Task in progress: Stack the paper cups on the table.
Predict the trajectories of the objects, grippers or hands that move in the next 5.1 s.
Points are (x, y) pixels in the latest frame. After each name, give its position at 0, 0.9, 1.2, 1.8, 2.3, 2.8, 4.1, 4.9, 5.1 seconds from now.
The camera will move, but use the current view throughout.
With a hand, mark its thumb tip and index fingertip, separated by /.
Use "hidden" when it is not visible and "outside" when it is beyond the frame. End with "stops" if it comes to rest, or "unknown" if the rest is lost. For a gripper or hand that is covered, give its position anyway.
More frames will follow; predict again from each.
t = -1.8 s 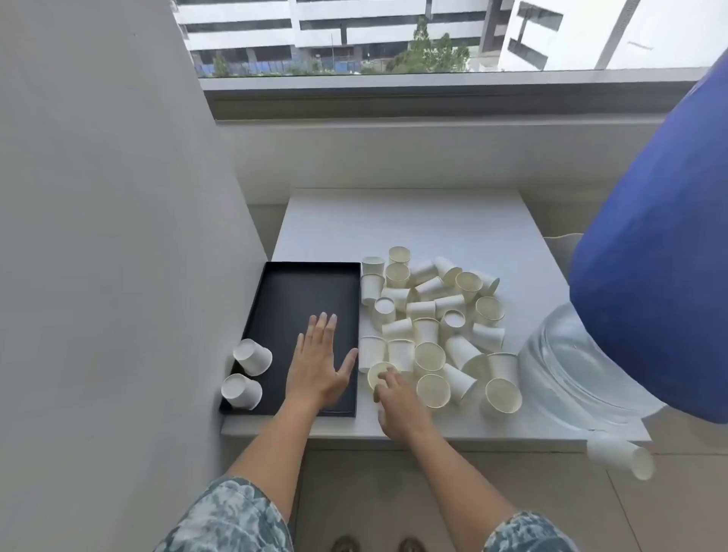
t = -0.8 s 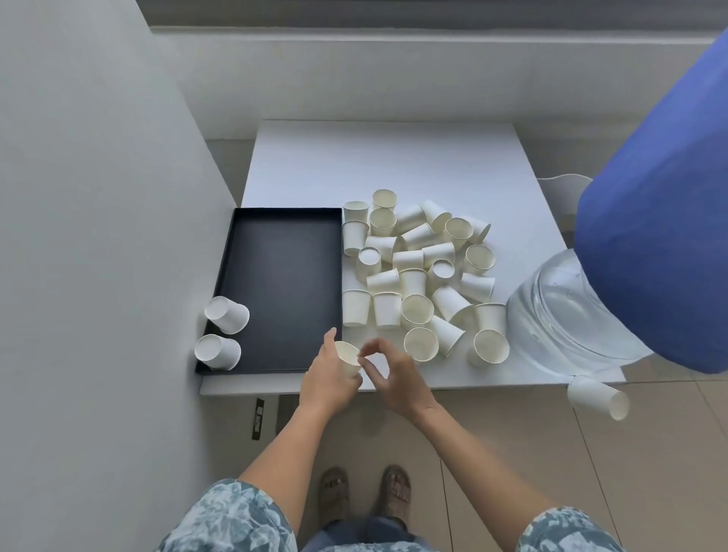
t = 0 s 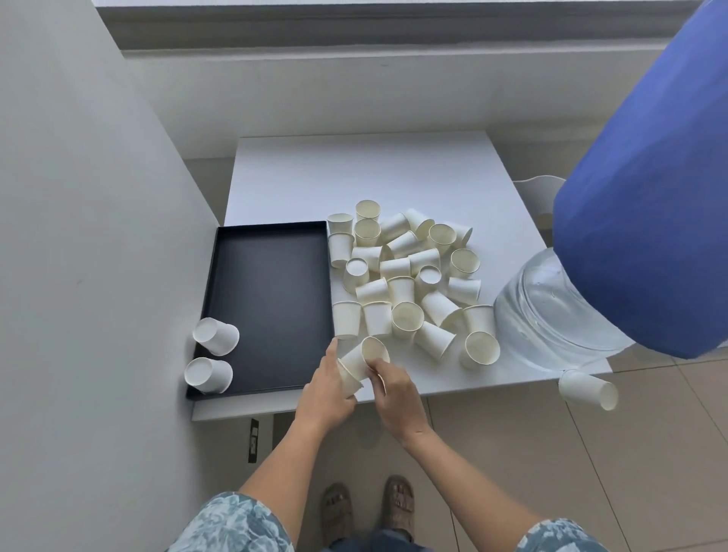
white paper cup: (347, 380) (374, 381) (375, 381) (384, 376) (379, 375) (374, 366) (363, 363) (358, 369) (361, 371)
white paper cup: (480, 349) (480, 349) (486, 352) (399, 351) (384, 366) hidden hidden hidden hidden
white paper cup: (407, 319) (407, 319) (407, 319) (407, 319) (407, 319) (407, 319) (407, 319) (402, 316) (372, 336)
left hand: (349, 396)/(333, 339) (387, 394)/(369, 366) (387, 393)/(368, 366) (399, 396)/(366, 326) (396, 387)/(380, 344) (390, 381)/(367, 328) (381, 377)/(360, 346) (377, 386)/(348, 334) (380, 384)/(344, 328)
right hand: (371, 371)/(366, 366) (483, 373)/(478, 349) (491, 381)/(483, 373) (416, 363)/(409, 332) (392, 371)/(377, 359) (448, 345)/(464, 349) (394, 347)/(388, 333) (411, 331)/(408, 323) (391, 342)/(384, 332)

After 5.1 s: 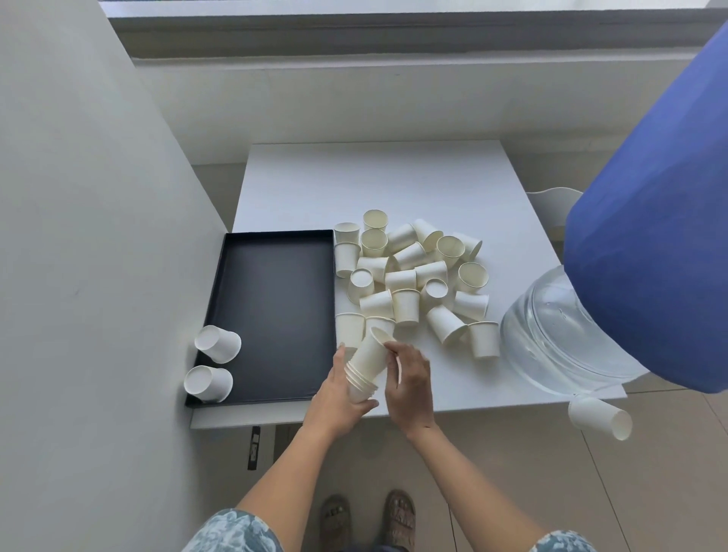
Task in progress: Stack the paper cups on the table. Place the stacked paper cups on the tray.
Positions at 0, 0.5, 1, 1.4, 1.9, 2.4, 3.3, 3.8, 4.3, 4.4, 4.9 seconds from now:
white paper cup: (359, 387) (354, 381) (336, 379) (328, 380) (339, 377) (329, 379) (324, 380) (333, 393) (243, 381) (228, 376) (164, 371)
white paper cup: (372, 352) (357, 370) hidden hidden hidden hidden hidden hidden hidden hidden hidden
white paper cup: (380, 326) (380, 326) (376, 334) (378, 349) (345, 354) hidden hidden hidden hidden hidden hidden
white paper cup: (349, 330) (349, 330) (349, 330) (349, 330) (349, 330) (349, 330) (335, 349) (335, 381) hidden hidden hidden
left hand: (379, 402)/(345, 342) (376, 394)/(349, 339) (355, 395)/(330, 357) (347, 397)/(316, 349) (355, 393)/(322, 335) (345, 395)/(322, 353) (345, 392)/(300, 349) (352, 399)/(322, 357) (258, 395)/(241, 358) (232, 395)/(225, 356) (185, 378)/(204, 360)
right hand: (391, 359)/(385, 348) (370, 377)/(356, 368) (374, 349)/(386, 309) (383, 358)/(385, 340) (360, 354)/(346, 349) (350, 340)/(352, 314) (351, 342)/(341, 340) (344, 371)/(330, 373) (367, 363)/(363, 353) (368, 359)/(364, 348) (362, 347)/(359, 336)

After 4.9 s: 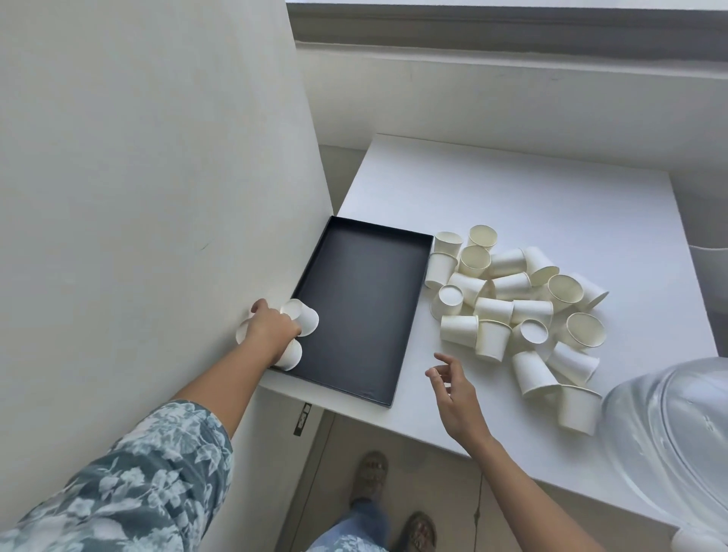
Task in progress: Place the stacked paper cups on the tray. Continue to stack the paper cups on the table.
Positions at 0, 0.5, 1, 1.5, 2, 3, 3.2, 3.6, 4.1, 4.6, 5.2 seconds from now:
white paper cup: (253, 332) (291, 350) (295, 353) (297, 352) (286, 344) stops
white paper cup: (578, 409) (578, 409) (578, 409) (578, 409) (573, 405) (433, 370) (424, 362) (417, 365) (414, 366) (412, 374) (416, 375)
white paper cup: (533, 373) (533, 373) (533, 373) (533, 373) (533, 373) (533, 373) (533, 373) (534, 371) (534, 371) (441, 362) hidden
left hand: (267, 343)/(285, 331) (270, 344)/(294, 327) (277, 341)/(299, 336) (279, 346)/(301, 338) (336, 380)/(355, 338) (452, 385)/(433, 369) (440, 378)/(426, 361) (425, 390)/(412, 366) (418, 391)/(408, 365) (414, 396)/(416, 365) (427, 396)/(422, 353)
right hand: (432, 371)/(432, 357) (436, 369)/(437, 357) (441, 378)/(444, 366) (528, 407)/(548, 384) (556, 423)/(582, 402) (415, 392)/(441, 365) (435, 388)/(466, 359) (521, 378)/(535, 392) (540, 395)/(534, 392) (458, 378)/(452, 363) (447, 372)/(446, 361)

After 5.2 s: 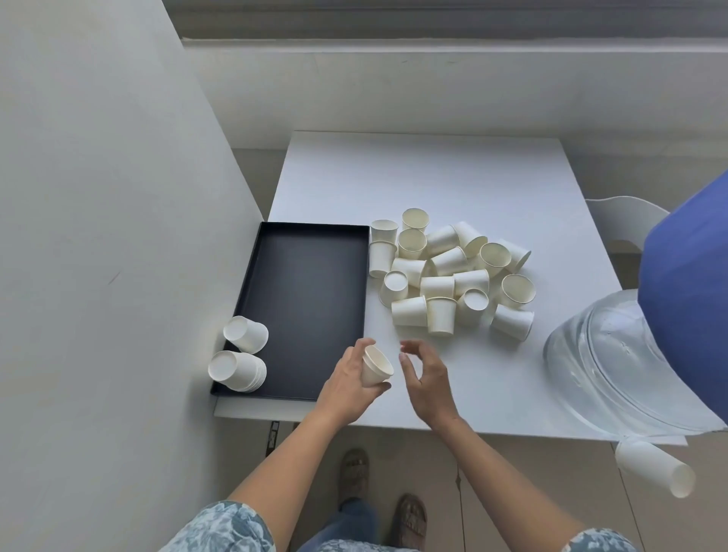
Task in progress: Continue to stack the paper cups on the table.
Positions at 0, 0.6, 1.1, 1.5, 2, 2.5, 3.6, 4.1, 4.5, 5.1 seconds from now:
white paper cup: (374, 366) (343, 356) (343, 356) (356, 352) (346, 354) (346, 356) (343, 367) (351, 371) (349, 367) (343, 363)
white paper cup: (409, 312) (404, 310) (362, 334) hidden hidden hidden hidden hidden hidden hidden
white paper cup: (438, 288) (438, 288) (438, 288) (438, 288) (438, 288) (438, 288) (365, 348) (359, 352) hidden hidden
white paper cup: (440, 316) (440, 316) (440, 316) (440, 316) (427, 305) (390, 304) (390, 304) (390, 304) (389, 319) (352, 328)
left hand: (389, 384)/(376, 343) (360, 371)/(335, 322) (359, 371)/(329, 321) (368, 367)/(354, 323) (360, 369)/(343, 323) (359, 371)/(343, 325) (359, 384)/(337, 330) (365, 388)/(347, 328) (362, 384)/(350, 336) (357, 381)/(331, 324)
right hand: (403, 356)/(401, 346) (405, 318)/(406, 311) (383, 335)/(376, 326) (379, 337)/(375, 329) (429, 333)/(442, 298) (417, 328)/(445, 306) (383, 339)/(373, 331) (375, 354)/(364, 344) (389, 351)/(391, 336) (385, 339)/(378, 322)

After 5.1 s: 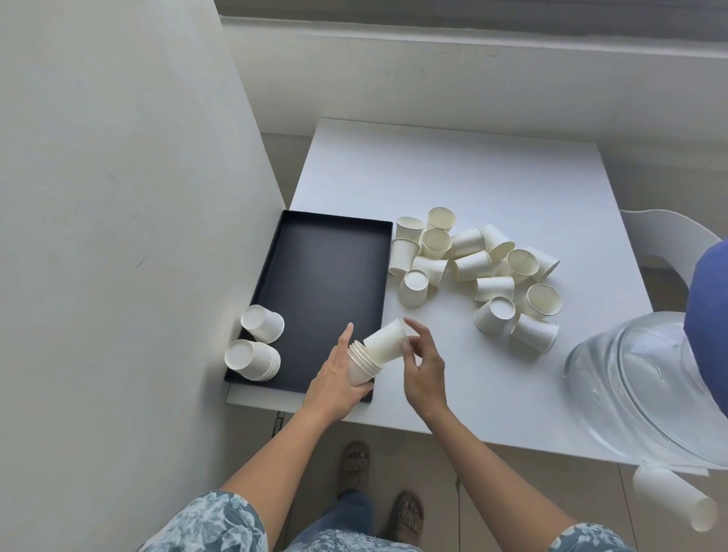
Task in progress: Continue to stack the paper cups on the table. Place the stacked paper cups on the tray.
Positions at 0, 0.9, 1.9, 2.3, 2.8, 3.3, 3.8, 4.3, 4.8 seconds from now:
white paper cup: (362, 365) (306, 311) (265, 324) (269, 325) (255, 319) stops
white paper cup: (414, 288) (414, 288) (414, 288) (414, 288) (407, 292) (414, 306) (385, 328) (376, 333) (385, 337)
left hand: (374, 384)/(351, 323) (314, 329)/(310, 284) (248, 312)/(266, 298) (265, 323)/(271, 301) (321, 315)/(319, 296) (347, 328)/(346, 312) (407, 344)/(386, 311) (395, 354)/(370, 305) (402, 358)/(379, 310)
right hand: (405, 344)/(400, 325) (397, 353)/(398, 339) (407, 355)/(411, 342) (404, 330)/(415, 307) (409, 305)/(405, 275) (429, 302)/(426, 313) (403, 328)/(384, 343) (527, 332)/(566, 340) (543, 352)/(546, 340)

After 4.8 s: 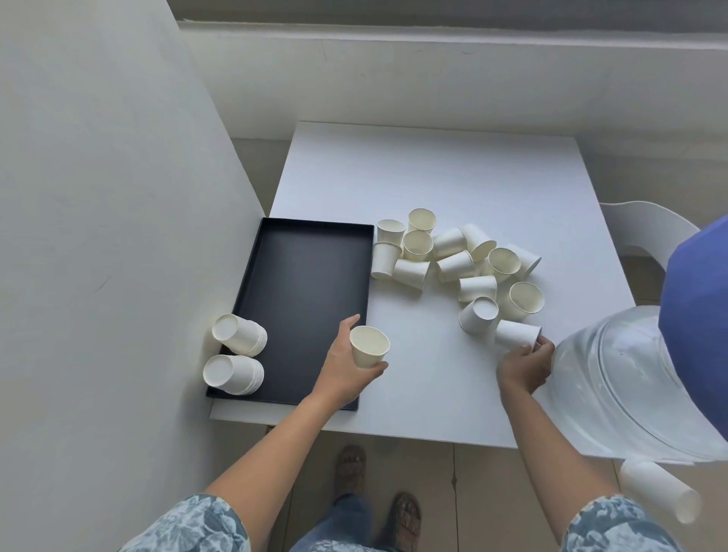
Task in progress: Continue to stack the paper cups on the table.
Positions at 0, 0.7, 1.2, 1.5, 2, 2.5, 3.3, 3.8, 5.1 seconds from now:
white paper cup: (369, 346) (390, 357) (378, 352) (365, 349) (366, 351) (369, 359) (384, 350) (380, 348) (359, 352)
white paper cup: (518, 336) (396, 346) hidden hidden hidden hidden hidden hidden hidden
white paper cup: (479, 315) (479, 315) (482, 317) (469, 316) (431, 333) (384, 342) hidden hidden hidden
white paper cup: (523, 300) (523, 300) (523, 300) (523, 300) (523, 300) (523, 300) (524, 296) (474, 315) hidden
left hand: (387, 367)/(361, 319) (404, 375)/(394, 320) (389, 371)/(375, 322) (377, 369)/(359, 317) (378, 373)/(362, 319) (380, 379)/(371, 320) (392, 371)/(388, 320) (388, 371)/(371, 312) (368, 371)/(359, 319)
right hand: (528, 353)/(532, 340) (409, 362)/(397, 346) (463, 328)/(505, 319) (460, 320)/(487, 308) (419, 333)/(438, 317) (386, 357)/(374, 324) (506, 326)/(502, 315) (481, 326)/(469, 315) (462, 293)/(482, 290)

